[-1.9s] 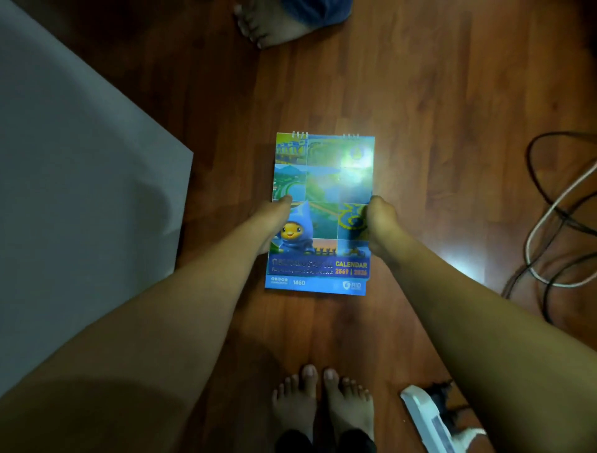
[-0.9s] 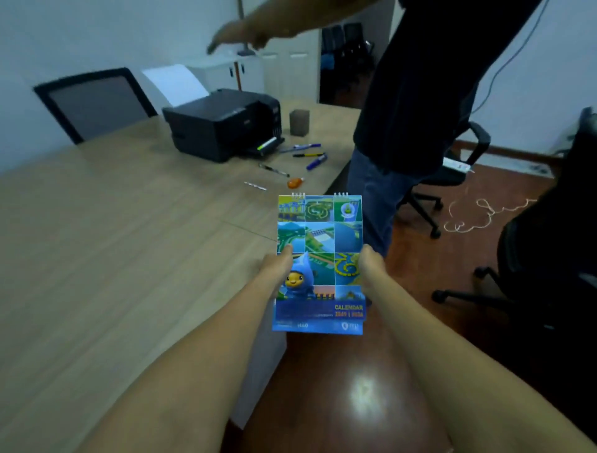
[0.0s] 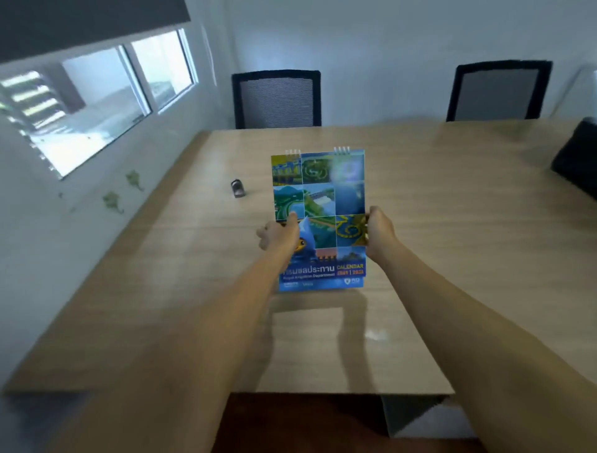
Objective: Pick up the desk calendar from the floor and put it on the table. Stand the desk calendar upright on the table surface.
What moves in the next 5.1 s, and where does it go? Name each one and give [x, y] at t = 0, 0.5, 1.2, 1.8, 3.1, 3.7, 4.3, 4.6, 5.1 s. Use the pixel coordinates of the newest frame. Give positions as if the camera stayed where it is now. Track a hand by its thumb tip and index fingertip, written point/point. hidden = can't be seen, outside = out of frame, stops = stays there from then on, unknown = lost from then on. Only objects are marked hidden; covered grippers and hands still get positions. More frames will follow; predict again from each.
blue spiral desk calendar: [320, 220] [270, 215] [273, 216] [274, 216] [288, 218] [288, 212] [315, 212] stops
left hand: [291, 210]/[271, 226] [253, 247]/[244, 250] [235, 242]/[235, 236] [247, 242]/[230, 203] [292, 273]/[263, 252] [314, 247]/[283, 243] [293, 208]/[275, 217] [273, 200]/[275, 216] [263, 197]/[277, 218]
right hand: [368, 213]/[360, 218] [309, 198]/[301, 201] [282, 224]/[291, 219] [249, 261]/[293, 218] [319, 217]/[320, 211] [318, 175]/[300, 192] [363, 205]/[343, 208] [366, 204]/[356, 208] [357, 207]/[346, 213]

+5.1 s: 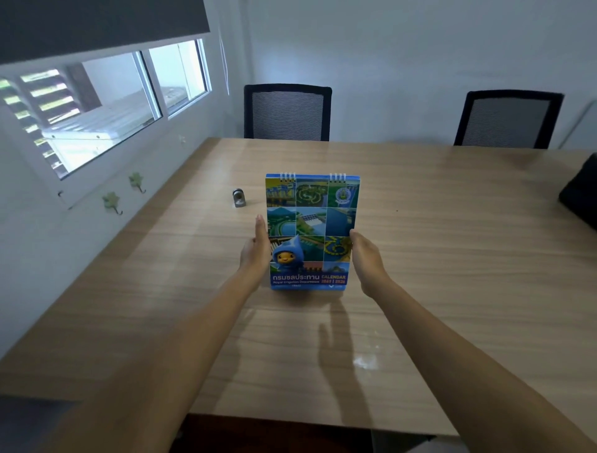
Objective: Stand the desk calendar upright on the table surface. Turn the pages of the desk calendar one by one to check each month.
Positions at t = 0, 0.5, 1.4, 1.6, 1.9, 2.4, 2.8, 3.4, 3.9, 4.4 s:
blue spiral desk calendar: [312, 233] [311, 234] [314, 246] [315, 245] [308, 248] [310, 245] [312, 245] [312, 236] stops
left hand: [258, 213]/[273, 234] [264, 209]/[279, 227] [265, 235]/[267, 236] [263, 234]/[270, 236] [257, 236]/[266, 238] [265, 232]/[272, 234] [263, 230]/[272, 235] [237, 151]/[263, 175] [288, 179]/[283, 164] [291, 196]/[262, 198]
right hand: [353, 229]/[342, 234] [347, 230]/[345, 226] [356, 227]/[370, 230] [357, 218]/[373, 221] [384, 156]/[363, 168] [328, 182]/[337, 165] [370, 194]/[373, 213] [400, 156]/[357, 178] [344, 176]/[349, 158] [354, 192]/[349, 205]

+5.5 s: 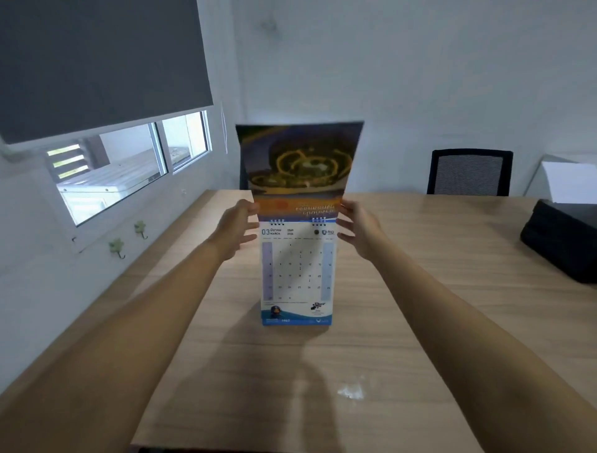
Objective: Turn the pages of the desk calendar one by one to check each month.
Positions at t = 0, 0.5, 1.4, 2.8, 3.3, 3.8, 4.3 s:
left hand: [253, 202]/[264, 208] [269, 226]/[270, 227] [262, 249]/[263, 256] [270, 229]/[267, 219] [279, 243]/[275, 251] [255, 247]/[251, 250] [263, 217]/[266, 214]
right hand: [348, 202]/[332, 205] [322, 228]/[323, 214] [325, 245]/[327, 255] [315, 228]/[323, 214] [325, 242]/[325, 247] [342, 237]/[337, 243] [328, 216]/[326, 203]

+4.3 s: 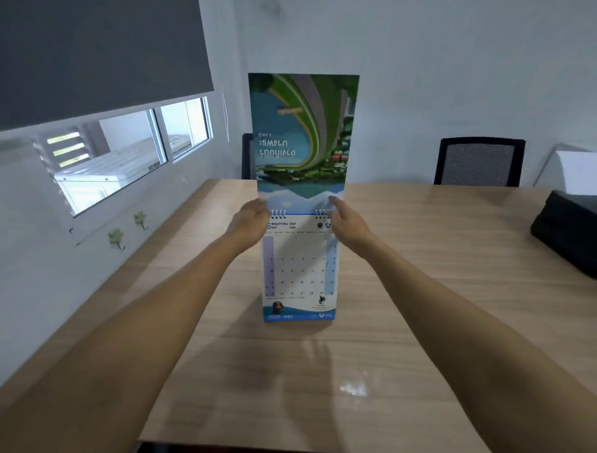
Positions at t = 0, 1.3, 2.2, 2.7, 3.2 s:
left hand: [264, 209]/[267, 206] [270, 237]/[267, 250] [282, 223]/[270, 205] [276, 216]/[251, 221] [259, 226]/[276, 231]
right hand: [332, 209]/[330, 195] [336, 232]/[329, 244] [318, 221]/[327, 203] [330, 220]/[348, 216] [339, 234]/[329, 239]

